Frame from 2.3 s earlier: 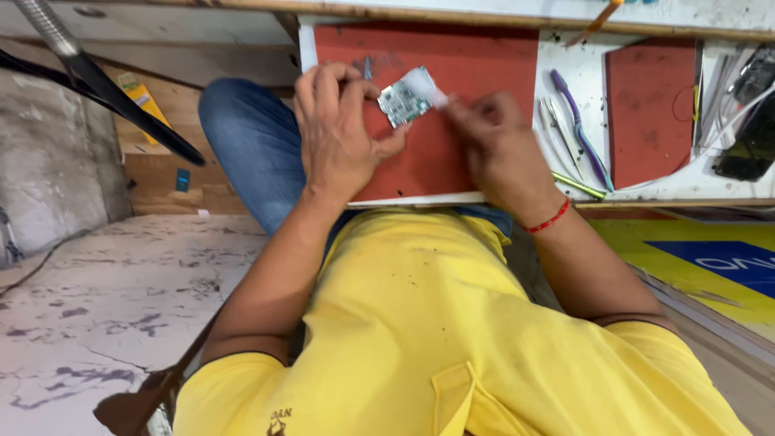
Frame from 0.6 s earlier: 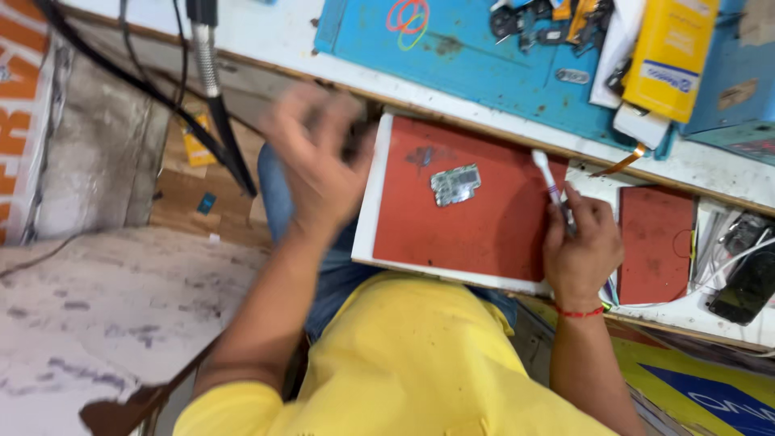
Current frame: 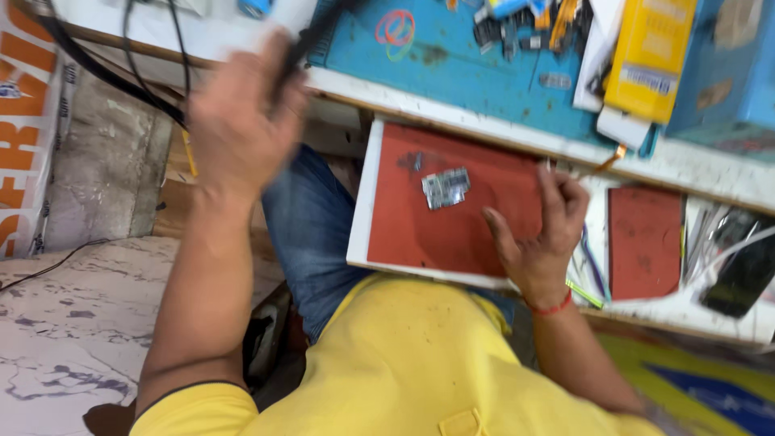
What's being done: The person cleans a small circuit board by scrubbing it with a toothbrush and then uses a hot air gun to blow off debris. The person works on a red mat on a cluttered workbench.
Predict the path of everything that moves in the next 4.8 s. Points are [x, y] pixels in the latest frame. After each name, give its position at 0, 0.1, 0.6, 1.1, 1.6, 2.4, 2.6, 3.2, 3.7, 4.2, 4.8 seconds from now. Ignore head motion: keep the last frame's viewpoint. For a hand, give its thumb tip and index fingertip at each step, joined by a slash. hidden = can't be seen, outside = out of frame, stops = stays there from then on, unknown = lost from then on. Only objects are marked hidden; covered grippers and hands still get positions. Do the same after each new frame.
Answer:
white-headed toothbrush: [549, 182] [533, 189] stops
black hot air gun with hose: [297, 55] [393, 152] [351, 229] [330, 216] [327, 222] [345, 229] [357, 229] [344, 225] [340, 226] [335, 225] [348, 236]
left hand: [317, 86]/[287, 40] [372, 166]/[374, 125] [394, 234]/[387, 192] [378, 191]/[380, 179] [383, 202]/[379, 185] [395, 208]/[390, 190] [396, 207]/[389, 185] [387, 205]/[381, 185] [390, 207]/[383, 187] [391, 206]/[383, 187] [396, 214]/[387, 193]
right hand: [488, 206]/[538, 166] [472, 205]/[515, 164] [406, 230]/[411, 188] [481, 203]/[470, 161] [464, 193]/[451, 166] [465, 191]/[457, 164] [464, 191]/[457, 163] [465, 189]/[458, 163] [467, 187]/[456, 161] [468, 184]/[456, 162] [460, 193]/[455, 167]

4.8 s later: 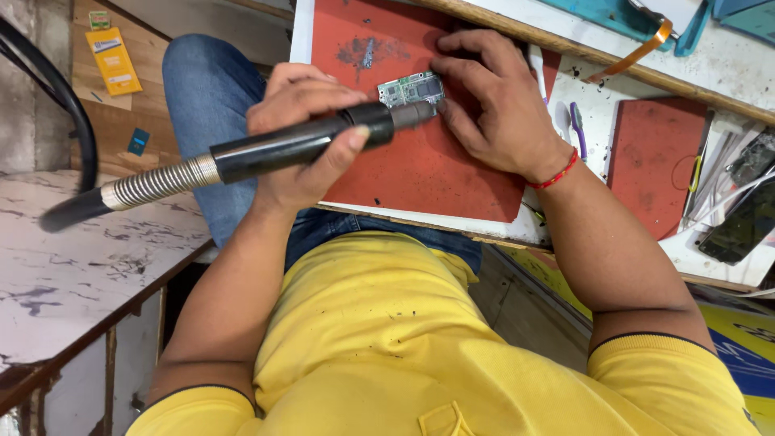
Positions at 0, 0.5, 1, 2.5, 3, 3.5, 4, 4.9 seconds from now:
small green circuit board: [412, 93] [415, 92] [424, 91] [418, 101] [422, 105] [419, 96] stops
black hot air gun with hose: [281, 147] [256, 139] [255, 115] [280, 144] [283, 137] [290, 149] [252, 146] [261, 142]
left hand: [356, 122]/[344, 92] [335, 106]/[329, 85] [333, 104]/[328, 87] [358, 123]/[345, 95] [366, 127]/[354, 97] [366, 133]/[357, 104] [331, 129]/[323, 107] [339, 120]/[329, 95]
right hand: [447, 105]/[441, 64] [445, 108]/[439, 56] [448, 128]/[443, 72] [454, 113]/[444, 67] [453, 113]/[445, 70] [453, 111]/[446, 70] [450, 109]/[443, 64] [438, 121]/[434, 69]

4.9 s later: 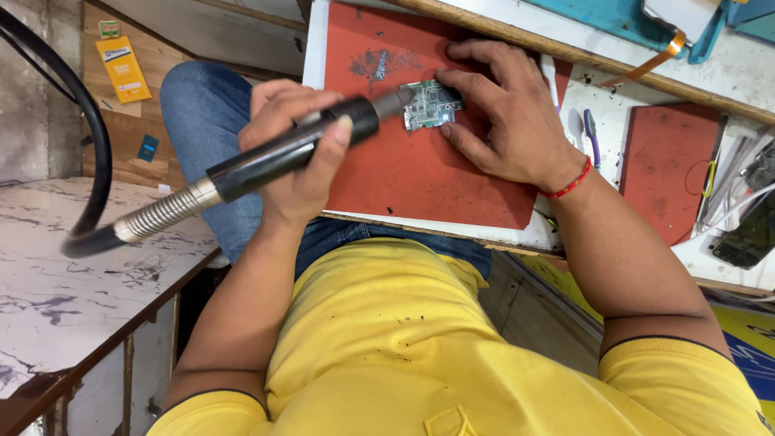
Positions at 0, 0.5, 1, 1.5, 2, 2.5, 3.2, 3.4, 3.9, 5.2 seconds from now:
black hot air gun with hose: [276, 157] [285, 158] [284, 164] [291, 161] [274, 154] [259, 152] [284, 167] [268, 154] [275, 160] [275, 160]

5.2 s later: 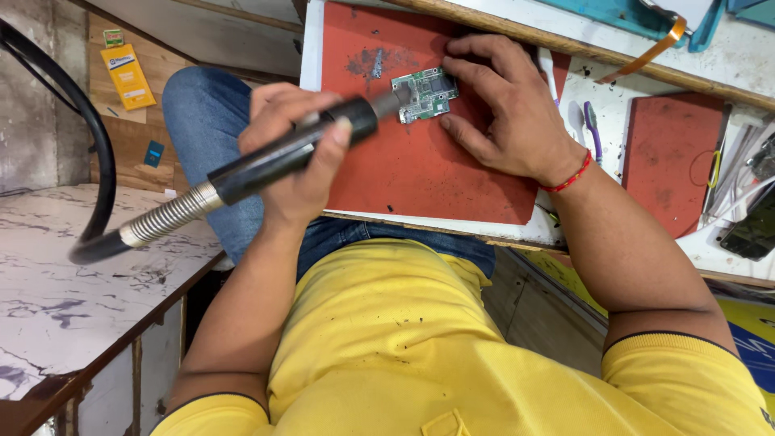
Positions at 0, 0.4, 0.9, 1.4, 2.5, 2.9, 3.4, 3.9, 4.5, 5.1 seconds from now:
black hot air gun with hose: [275, 160] [285, 166] [284, 165] [278, 162] [289, 161] [291, 158] [295, 161] [296, 166] stops
left hand: [346, 129]/[332, 108] [360, 140]/[347, 113] [355, 131]/[341, 106] [347, 124]/[335, 100] [368, 142]/[353, 117] [368, 140]/[353, 113] [376, 146]/[359, 115] [373, 148]/[361, 123] stops

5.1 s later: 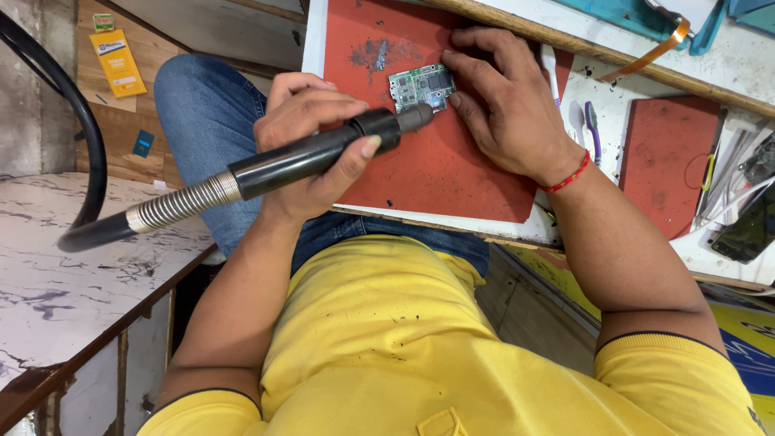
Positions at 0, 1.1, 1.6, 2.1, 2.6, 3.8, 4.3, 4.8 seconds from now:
small green circuit board: [421, 90] [435, 76] [436, 80] [430, 82] [429, 83] [424, 94] [423, 89] [421, 88]
black hot air gun with hose: [297, 159] [270, 154] [270, 145] [264, 139] [269, 137] [279, 144] [275, 138] [281, 142]
left hand: [377, 142]/[361, 112] [345, 120]/[331, 94] [346, 120]/[333, 96] [345, 117]/[332, 92] [350, 122]/[337, 95] [363, 133]/[344, 101] stops

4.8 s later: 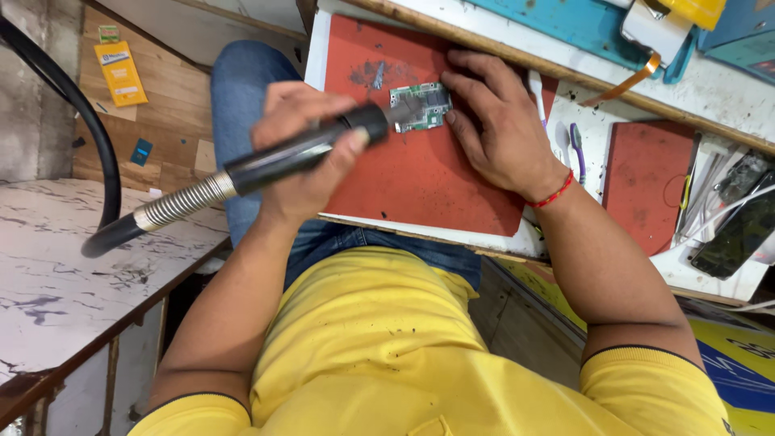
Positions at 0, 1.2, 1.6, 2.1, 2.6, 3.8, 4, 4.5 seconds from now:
black hot air gun with hose: [288, 154] [287, 167] [279, 161] [290, 161] [289, 174] [281, 175] [285, 164] [287, 173]
right hand: [451, 114]/[446, 73] [447, 117]/[443, 75] [452, 115]/[448, 75] [453, 112]/[448, 72] [454, 113]/[447, 73] [451, 132]/[438, 75] [453, 132]/[439, 74] [448, 136]/[432, 81]

